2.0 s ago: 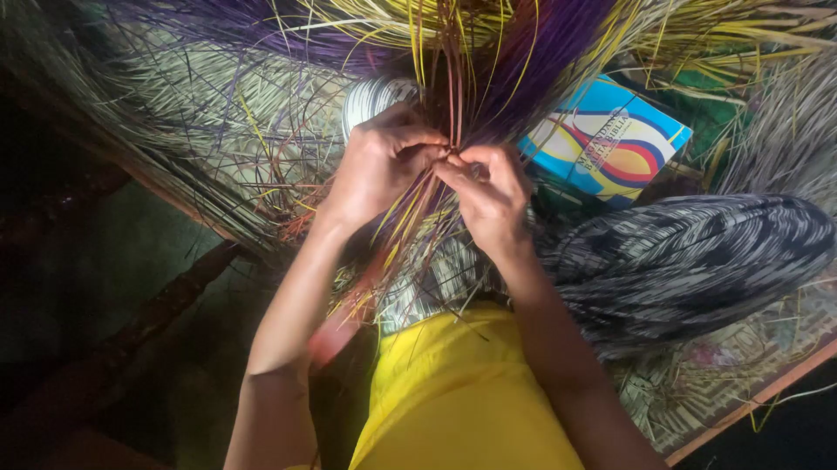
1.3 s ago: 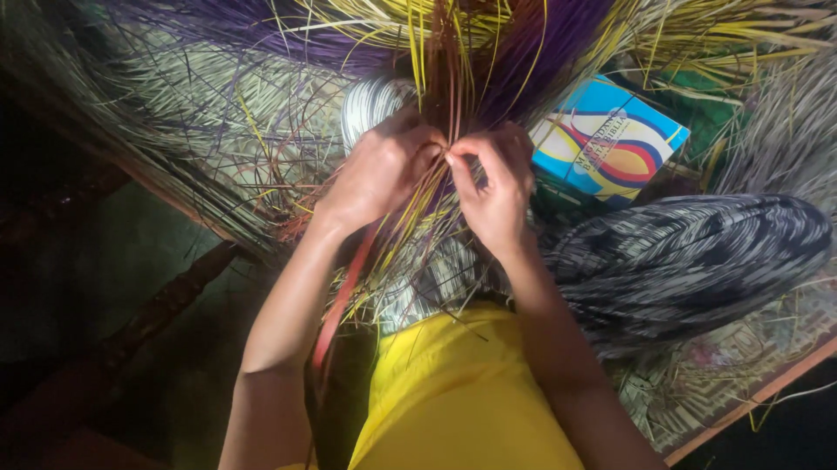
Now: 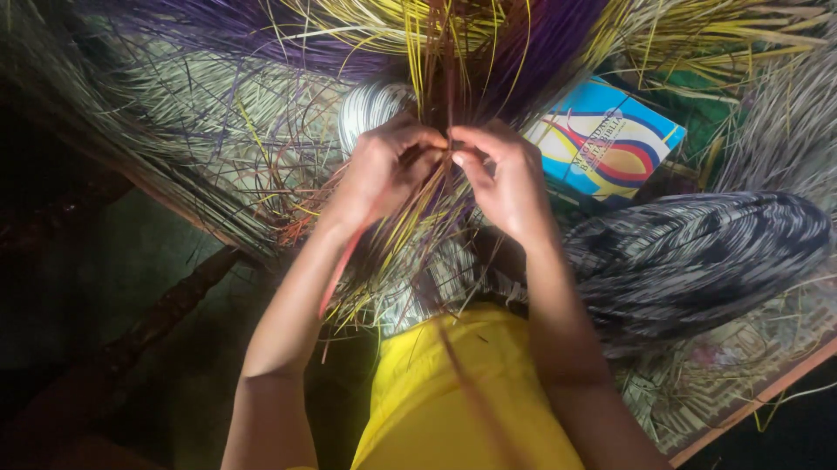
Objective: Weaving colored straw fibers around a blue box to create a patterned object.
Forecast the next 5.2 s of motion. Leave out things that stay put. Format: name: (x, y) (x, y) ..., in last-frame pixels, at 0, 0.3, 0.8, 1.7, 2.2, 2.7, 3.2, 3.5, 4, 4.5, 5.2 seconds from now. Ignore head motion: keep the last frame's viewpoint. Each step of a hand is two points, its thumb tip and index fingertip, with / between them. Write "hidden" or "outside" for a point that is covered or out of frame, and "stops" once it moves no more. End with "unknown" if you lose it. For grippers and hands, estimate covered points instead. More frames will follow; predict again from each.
left hand: (440, 158)/(445, 150) (434, 150)/(443, 147) (439, 148)/(444, 148) (447, 144)/(446, 149) (449, 156)/(451, 152) (448, 146)/(447, 151) (448, 160)/(440, 154) (444, 159)/(440, 156) (445, 156)/(446, 151) (450, 154)/(436, 126) (439, 144)/(431, 145)
right hand: (457, 156)/(449, 138) (458, 151)/(452, 145) (454, 144)/(445, 141) (444, 157)/(455, 144) (460, 142)/(450, 145) (453, 153)/(455, 146) (459, 154)/(455, 148) (456, 150)/(465, 138) (460, 153)/(454, 152) stops

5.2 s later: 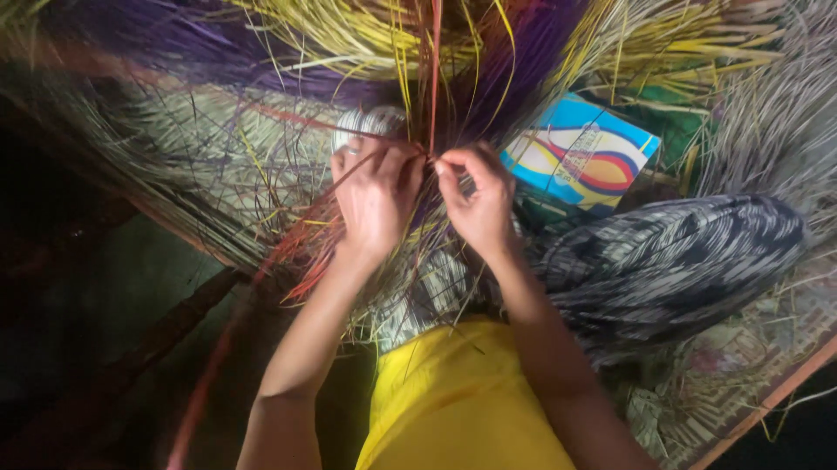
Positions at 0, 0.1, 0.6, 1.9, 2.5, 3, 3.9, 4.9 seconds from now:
red straw strands woven together: (430, 159) (430, 160) (432, 165) (421, 155) (420, 163) (414, 164) (405, 184) (395, 161)
left hand: (422, 157)/(415, 157) (423, 160)/(420, 161) (432, 178)/(431, 155) (425, 174)/(409, 146) (431, 179)/(422, 156) (425, 175)/(401, 155) (379, 256)/(377, 207) (397, 170)/(390, 168)
right hand: (441, 163)/(441, 163) (438, 164)/(438, 164) (428, 183)/(435, 151) (514, 108)/(515, 90) (427, 137)/(429, 135) (435, 155)/(435, 146) (415, 137)/(432, 114) (430, 156)/(426, 142)

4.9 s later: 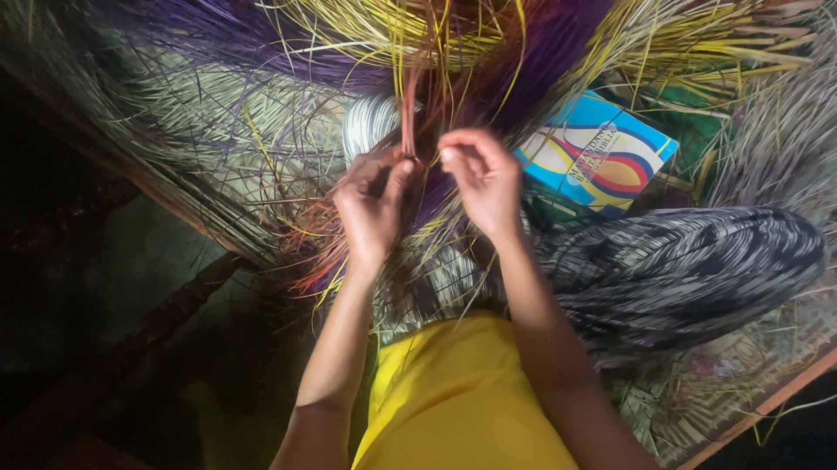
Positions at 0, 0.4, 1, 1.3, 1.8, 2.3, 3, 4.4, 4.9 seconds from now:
red straw strands woven together: (408, 155) (426, 170) (437, 177) (441, 178) (439, 176) (423, 182) (444, 179) (450, 179) (440, 174)
left hand: (412, 166)/(404, 163) (441, 181)/(432, 174) (441, 191)/(436, 184) (380, 147)/(375, 144) (376, 150)/(366, 149) (380, 154)/(374, 156) (369, 97)/(348, 87) (386, 143)/(407, 141) (434, 177)/(438, 174)
right hand: (446, 153)/(442, 138) (424, 167)/(427, 140) (444, 182)/(420, 178) (460, 174)/(438, 159) (447, 161)/(432, 142) (412, 168)/(395, 162) (517, 210)/(516, 209) (472, 181)/(466, 178) (506, 188)/(508, 188)

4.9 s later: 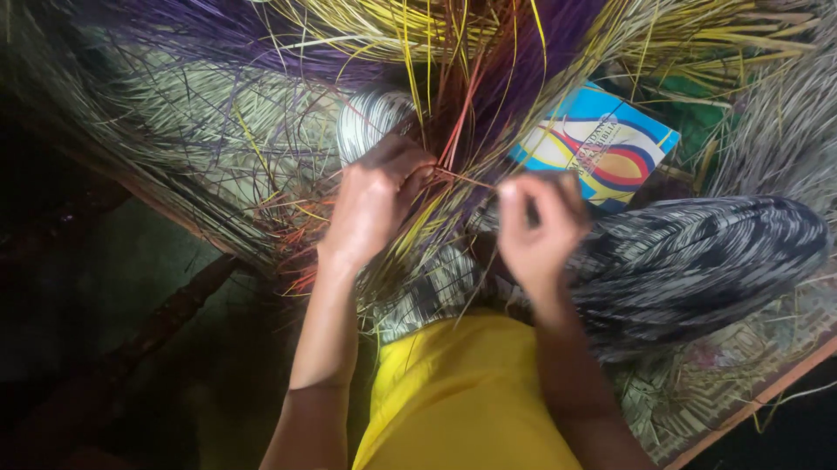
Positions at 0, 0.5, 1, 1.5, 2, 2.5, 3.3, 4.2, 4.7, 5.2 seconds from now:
red straw strands woven together: (437, 171) (448, 166) (509, 132) (595, 94) (608, 95) (586, 94) (541, 109) (522, 109) (508, 102) (510, 118)
knife-like tool with wooden handle: hidden hidden hidden hidden hidden (659, 87) (583, 35) (534, 62) (562, 119) (531, 29)
left hand: (430, 175)/(434, 171) (434, 161)/(437, 159) (486, 134)/(492, 130) (575, 97)/(578, 98) (589, 96)/(592, 99) (566, 93)/(567, 97) (520, 113)/(525, 113) (502, 107)/(506, 110) (488, 101)/(487, 103) (497, 123)/(494, 121)
right hand: (505, 184)/(507, 185) (537, 186)/(539, 186) (544, 113)/(544, 104) (631, 74)/(624, 68) (614, 80)/(633, 63) (652, 107)/(668, 69) (606, 108)/(631, 71) (543, 120)/(562, 96) (590, 154)/(602, 125) (577, 35)/outside

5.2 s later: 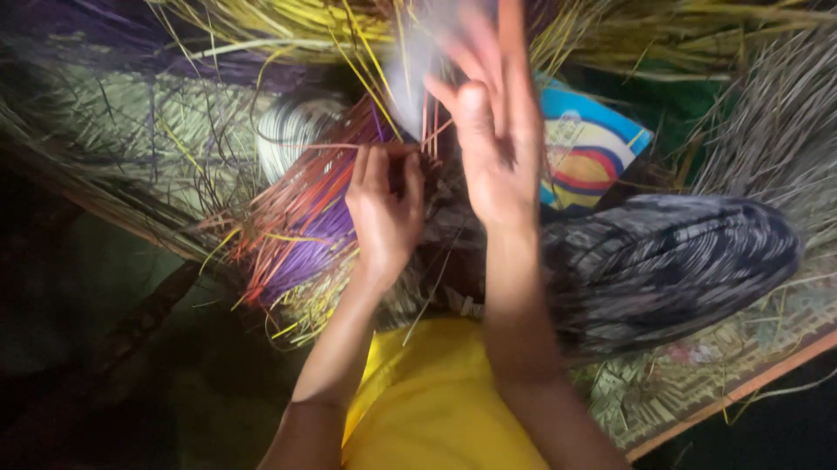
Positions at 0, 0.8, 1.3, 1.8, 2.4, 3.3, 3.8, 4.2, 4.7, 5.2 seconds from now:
red straw strands woven together: (426, 153) (414, 182) (405, 187) (391, 184) (391, 189) (397, 187) (394, 189) (400, 180) (384, 185) (392, 188)
left hand: (413, 158)/(408, 157) (395, 199)/(396, 190) (389, 184)/(394, 179) (378, 191)/(386, 179) (379, 194)/(396, 188) (386, 191)/(402, 181) (384, 192)/(397, 183) (386, 178)/(405, 178) (390, 175)/(394, 182) (388, 185)/(397, 184)
right hand: (466, 82)/(515, 7) (420, 199)/(425, 174) (420, 199)/(422, 172) (414, 238)/(412, 227) (409, 198)/(390, 194) (417, 190)/(398, 186) (408, 196)/(395, 194) (416, 191)/(402, 179) (405, 186)/(387, 194) (416, 199)/(386, 206)

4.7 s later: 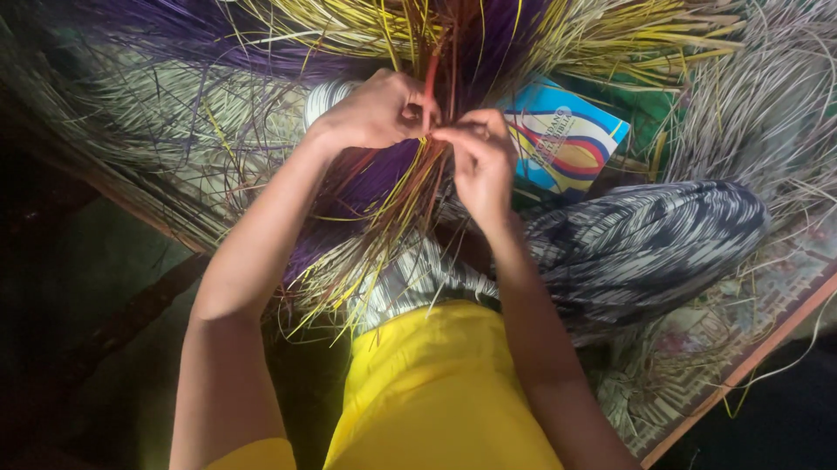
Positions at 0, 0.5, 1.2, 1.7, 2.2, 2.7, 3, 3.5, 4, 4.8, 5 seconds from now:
right hand: (449, 131)/(436, 133) (458, 142)/(439, 136) (433, 165)/(433, 156) (432, 143)/(435, 138) (428, 146)/(434, 135) (415, 155)/(433, 134) (441, 155)/(436, 133) (431, 135)/(428, 129) (438, 131)/(438, 135) (431, 141)/(416, 151) (438, 134)/(440, 135)

